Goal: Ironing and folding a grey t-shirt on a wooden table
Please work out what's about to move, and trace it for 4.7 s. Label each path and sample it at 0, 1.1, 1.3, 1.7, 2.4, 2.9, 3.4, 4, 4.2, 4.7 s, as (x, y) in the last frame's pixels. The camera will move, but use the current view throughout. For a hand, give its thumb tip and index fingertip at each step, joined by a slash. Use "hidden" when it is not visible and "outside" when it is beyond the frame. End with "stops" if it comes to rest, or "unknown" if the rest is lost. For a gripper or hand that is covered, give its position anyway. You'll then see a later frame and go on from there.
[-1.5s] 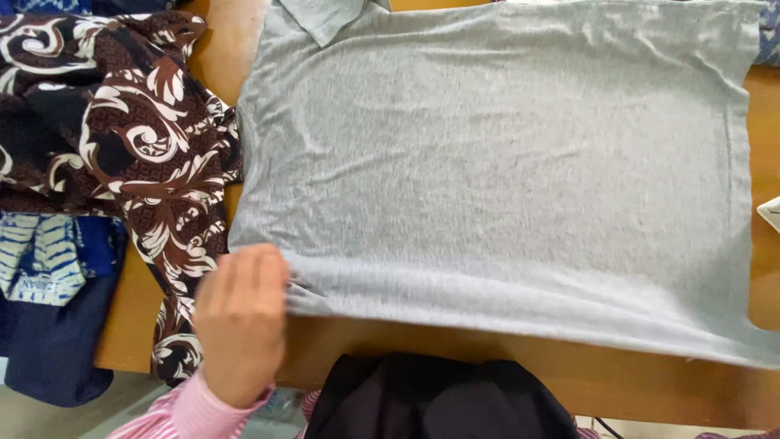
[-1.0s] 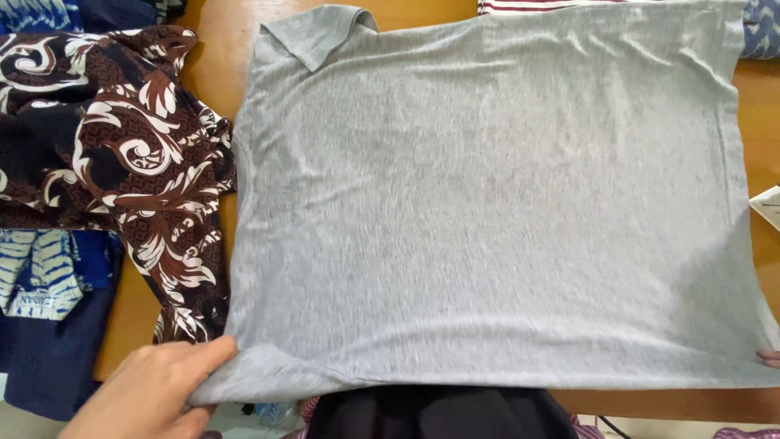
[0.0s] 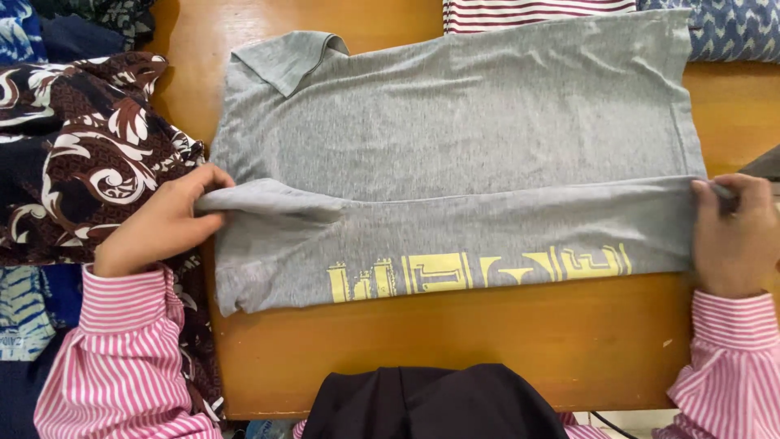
grey t-shirt with yellow print: (463, 171) (468, 190) (458, 186) (443, 187) (462, 187) (451, 185) (453, 183) (458, 218) stops
left hand: (213, 223)/(232, 198) (253, 240)/(246, 200) (248, 219)/(249, 207) (245, 186)/(240, 158) (292, 246)/(295, 196) (310, 91)/(305, 51) outside (226, 181)/(229, 192) (239, 198)/(250, 193) (225, 188)/(232, 194)
right hand: (702, 184)/(721, 182) (580, 257)/(577, 203) (395, 245)/(374, 200) (282, 210)/(264, 178) (431, 278)/(409, 216) (640, 61)/(647, 37) (681, 70)/(691, 58) (680, 178)/(674, 161) (672, 178)/(667, 159) (671, 201)/(665, 184)

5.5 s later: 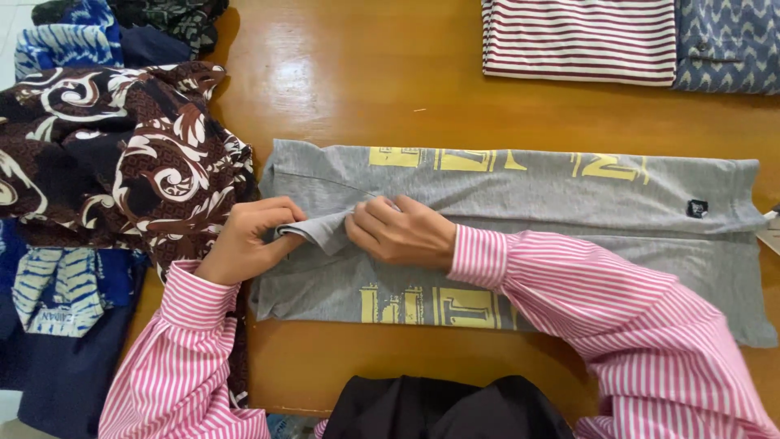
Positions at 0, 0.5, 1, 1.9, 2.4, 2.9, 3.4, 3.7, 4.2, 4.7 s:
grey t-shirt with yellow print: (506, 229) (508, 233) (495, 234) (494, 236) (501, 236) (500, 234) (501, 234) (501, 237) (501, 212) (495, 215)
left hand: (308, 229)/(293, 239) (292, 291)/(283, 276) (322, 226)/(316, 170) (342, 227)/(346, 195) (430, 247)/(427, 239) (444, 250)/(436, 222) (415, 198)/(430, 205) (427, 242)/(420, 189) (387, 180)/(385, 112) (553, 347)/(551, 336)
right hand: (363, 229)/(356, 220) (395, 269)/(392, 254) (683, 239)/(687, 224) (738, 251)/(751, 234) (757, 264)/(769, 267) (721, 244)/outside (758, 236)/(746, 220) (714, 243)/(726, 220) (655, 332)/(679, 281) (707, 300)/(736, 337)

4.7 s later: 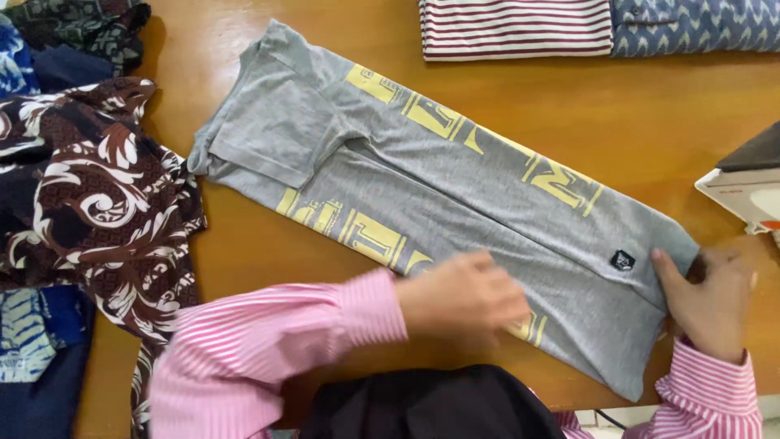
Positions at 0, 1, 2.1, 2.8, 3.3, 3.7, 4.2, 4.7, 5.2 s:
grey t-shirt with yellow print: (453, 201) (303, 148) (369, 193) (367, 192) (362, 188) (363, 189) (363, 191) stops
left hand: (512, 323)/(509, 313) (267, 194)/(274, 183) (254, 115)/(253, 120) (259, 103)/(252, 104) (246, 103)/(235, 104) (247, 114)/(227, 114) (290, 201)/(258, 169) (307, 215)/(270, 184) (308, 249)/(266, 215)
right hand: (655, 254)/(684, 286) (349, 95)/(347, 84) (381, 88)/(411, 68) (391, 79)/(411, 58) (397, 55)/(410, 58) (403, 61)/(415, 56) (431, 165)/(434, 135) (439, 179)/(449, 153) (456, 213)/(469, 184)

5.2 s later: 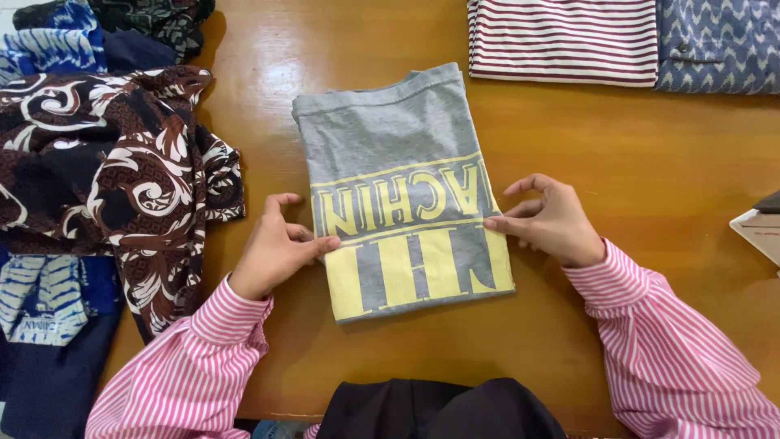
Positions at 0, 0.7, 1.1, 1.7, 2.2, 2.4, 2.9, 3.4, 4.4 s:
grey t-shirt with yellow print: (402, 198) (402, 196) (404, 222) (399, 222) (401, 214) (399, 213) (416, 236) (419, 246) (412, 208)
left hand: (340, 243)/(301, 205) (353, 323)/(324, 259) (346, 345)/(312, 280) (366, 190)/(337, 133) (356, 209)/(320, 161) (397, 255)/(366, 190) (391, 383)/(384, 294) (365, 383)/(362, 374) (333, 165)/(312, 159)
right hand: (491, 225)/(507, 197) (511, 284)/(522, 249) (512, 315)/(523, 276) (420, 160)/(427, 106) (415, 198)/(436, 143) (409, 231)/(423, 175) (471, 341)/(477, 255) (534, 365)/(527, 345) (470, 142)/(487, 140)

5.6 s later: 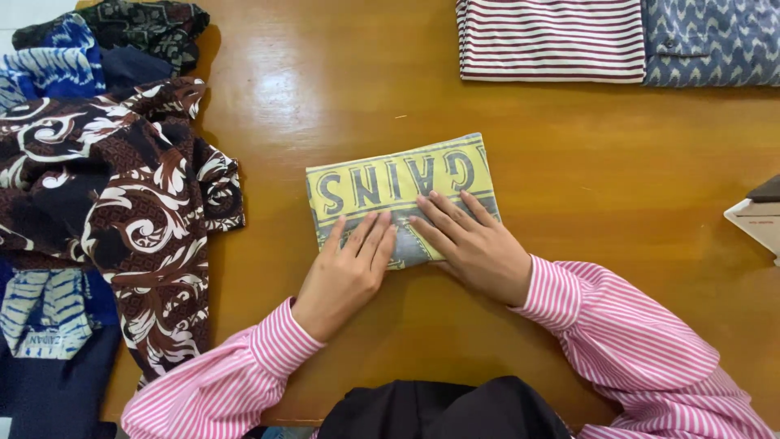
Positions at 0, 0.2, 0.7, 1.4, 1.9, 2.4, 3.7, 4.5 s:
grey t-shirt with yellow print: (402, 201) (406, 203) (514, 298) (536, 2) (540, 14) (540, 13) (530, 15) (530, 15)
folded red and white striped shirt: (551, 37) (551, 37) (551, 37) (551, 37) (545, 69) (550, 69) (484, 87) (484, 87)
left hand: (388, 259)/(395, 229) (383, 258)/(385, 238) (412, 265)/(432, 250) (475, 64)/(483, 48) (447, 76)/(474, 47) (464, 84)/(488, 63) unknown
right hand: (426, 266)/(413, 220) (446, 243)/(431, 229) (660, 279)/(581, 255) (604, 47)/(588, 20) (590, 76)/(595, 44) (604, 59)/(624, 26) (498, 93)/(508, 40) (495, 92)/(505, 39)

